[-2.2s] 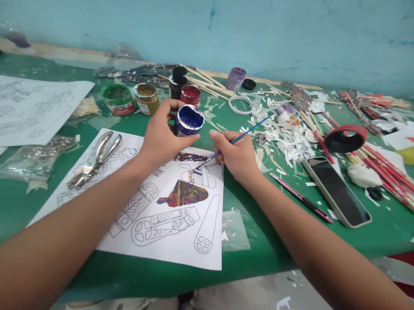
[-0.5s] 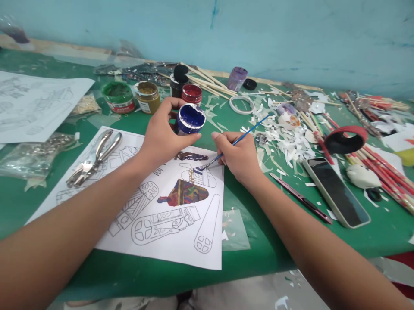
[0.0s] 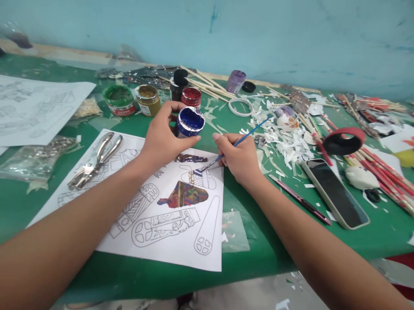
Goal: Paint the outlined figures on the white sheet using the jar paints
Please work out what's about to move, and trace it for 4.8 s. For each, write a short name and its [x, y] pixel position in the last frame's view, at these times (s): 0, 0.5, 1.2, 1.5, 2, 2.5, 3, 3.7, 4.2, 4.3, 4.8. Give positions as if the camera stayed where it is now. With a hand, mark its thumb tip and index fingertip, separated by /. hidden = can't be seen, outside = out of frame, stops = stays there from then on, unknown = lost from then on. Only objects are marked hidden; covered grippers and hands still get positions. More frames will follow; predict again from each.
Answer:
blue paint jar: [190, 123] [189, 125] [192, 131] [191, 132] [188, 128] [188, 128] [187, 129] [184, 121] [221, 100] [219, 104] [219, 104]
thin blue paintbrush: [235, 145] [257, 135] [267, 133] [267, 135] [267, 132] [272, 133] [266, 132] [283, 121] [309, 123] [308, 122] [309, 117]
left hand: [197, 138]/[188, 113] [197, 138]/[185, 113] [196, 143]/[193, 117] [197, 144]/[193, 118] [195, 140]/[188, 116] [194, 139]/[187, 115] [194, 139]/[187, 115] [197, 130]/[179, 93] [224, 111]/[230, 75] [229, 101]/[234, 63] [144, 63]/[130, 38]
right hand: [212, 135]/[221, 156] [245, 106]/[242, 140] [286, 98]/[251, 129] [261, 104]/[240, 133] [263, 102]/[243, 132] [262, 105]/[244, 134] [259, 104]/[242, 133] [296, 89]/[269, 117] [327, 91]/[294, 115] [326, 91]/[294, 115] [333, 82]/[291, 114]

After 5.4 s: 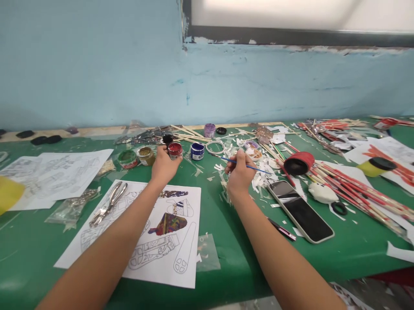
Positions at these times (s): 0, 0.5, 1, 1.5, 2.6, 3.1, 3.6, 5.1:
red paint jar: [175, 152] [177, 151] [174, 175] [183, 183] [185, 186] [184, 183] [169, 168] [174, 169]
thin blue paintbrush: [242, 164] [241, 165] [229, 170] [214, 180] [212, 175] [213, 175] [209, 183] [200, 188]
left hand: [181, 158]/[169, 148] [186, 155]/[173, 151] [183, 179]/[178, 166] [187, 194]/[187, 178] [186, 196]/[189, 180] [188, 192]/[187, 177] [181, 174]/[173, 167] [185, 176]/[177, 167]
right hand: [241, 147]/[233, 162] [240, 147]/[232, 163] [237, 150]/[227, 168] [203, 165]/[204, 182] [206, 159]/[207, 176] [208, 159]/[210, 176] [197, 170]/[201, 189] [184, 181]/[193, 198]

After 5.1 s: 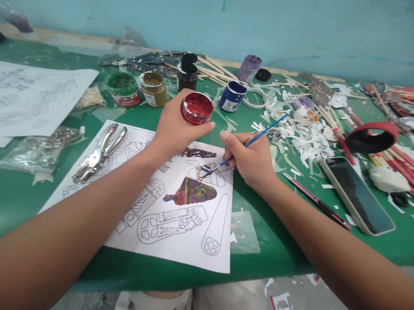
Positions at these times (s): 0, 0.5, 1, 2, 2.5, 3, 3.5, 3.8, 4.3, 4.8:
red paint jar: [197, 109] [197, 109] [197, 109] [197, 109] [197, 109] [197, 109] [197, 110] [200, 113] [210, 133] [210, 132]
thin blue paintbrush: [246, 145] [245, 146] [247, 146] [254, 146] [253, 146] [256, 145] [256, 145] [285, 132] [291, 132] [292, 127]
left hand: [213, 124]/[202, 107] [213, 125]/[203, 108] [213, 124]/[202, 108] [212, 124]/[203, 108] [213, 124]/[202, 108] [214, 124]/[203, 109] [214, 124]/[203, 109] [213, 128]/[205, 108] [214, 147]/[218, 122] [213, 146]/[218, 121]
right hand: [217, 130]/[228, 159] [217, 133]/[227, 160] [218, 133]/[228, 162] [224, 132]/[233, 160] [224, 131]/[236, 161] [224, 131]/[236, 161] [222, 132]/[235, 162] [279, 100]/[256, 140] [275, 100]/[248, 135] [286, 94]/[256, 129]

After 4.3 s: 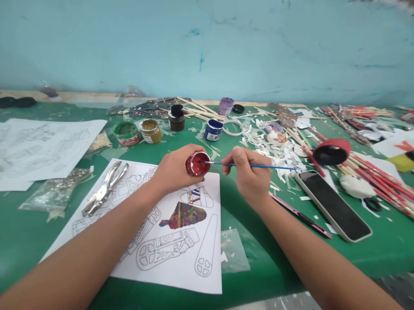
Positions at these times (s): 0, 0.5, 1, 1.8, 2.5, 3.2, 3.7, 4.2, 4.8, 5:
red paint jar: [199, 164] [198, 163] [204, 168] [198, 161] [191, 150] stops
thin blue paintbrush: [249, 165] [250, 161] [255, 159] [250, 157] [229, 175] [224, 177] stops
left hand: [203, 175]/[204, 155] [202, 174]/[203, 154] [201, 173]/[207, 157] [200, 168]/[200, 151] [201, 159]/[193, 146] stops
right hand: [233, 146]/[223, 167] [239, 142]/[229, 162] [248, 140]/[234, 160] [251, 134]/[238, 156] [219, 158]/[220, 185] [199, 168]/[216, 191] [201, 166]/[217, 189] [198, 170]/[216, 189] stops

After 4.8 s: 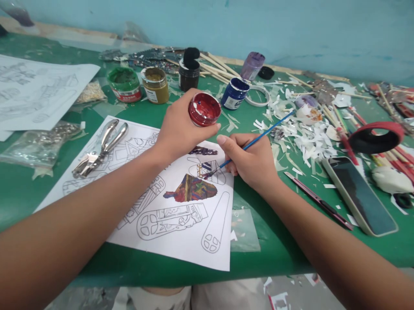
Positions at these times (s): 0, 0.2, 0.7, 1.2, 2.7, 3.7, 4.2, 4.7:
thin blue paintbrush: [248, 145] [249, 145] [250, 145] [251, 144] [253, 143] [253, 141] [266, 135] [300, 119]
right hand: [215, 134]/[234, 162] [216, 133]/[235, 162] [218, 133]/[235, 161] [216, 133]/[237, 162] [219, 132]/[240, 159] [224, 132]/[238, 157] [238, 114]/[246, 148] [298, 83]/[272, 123]

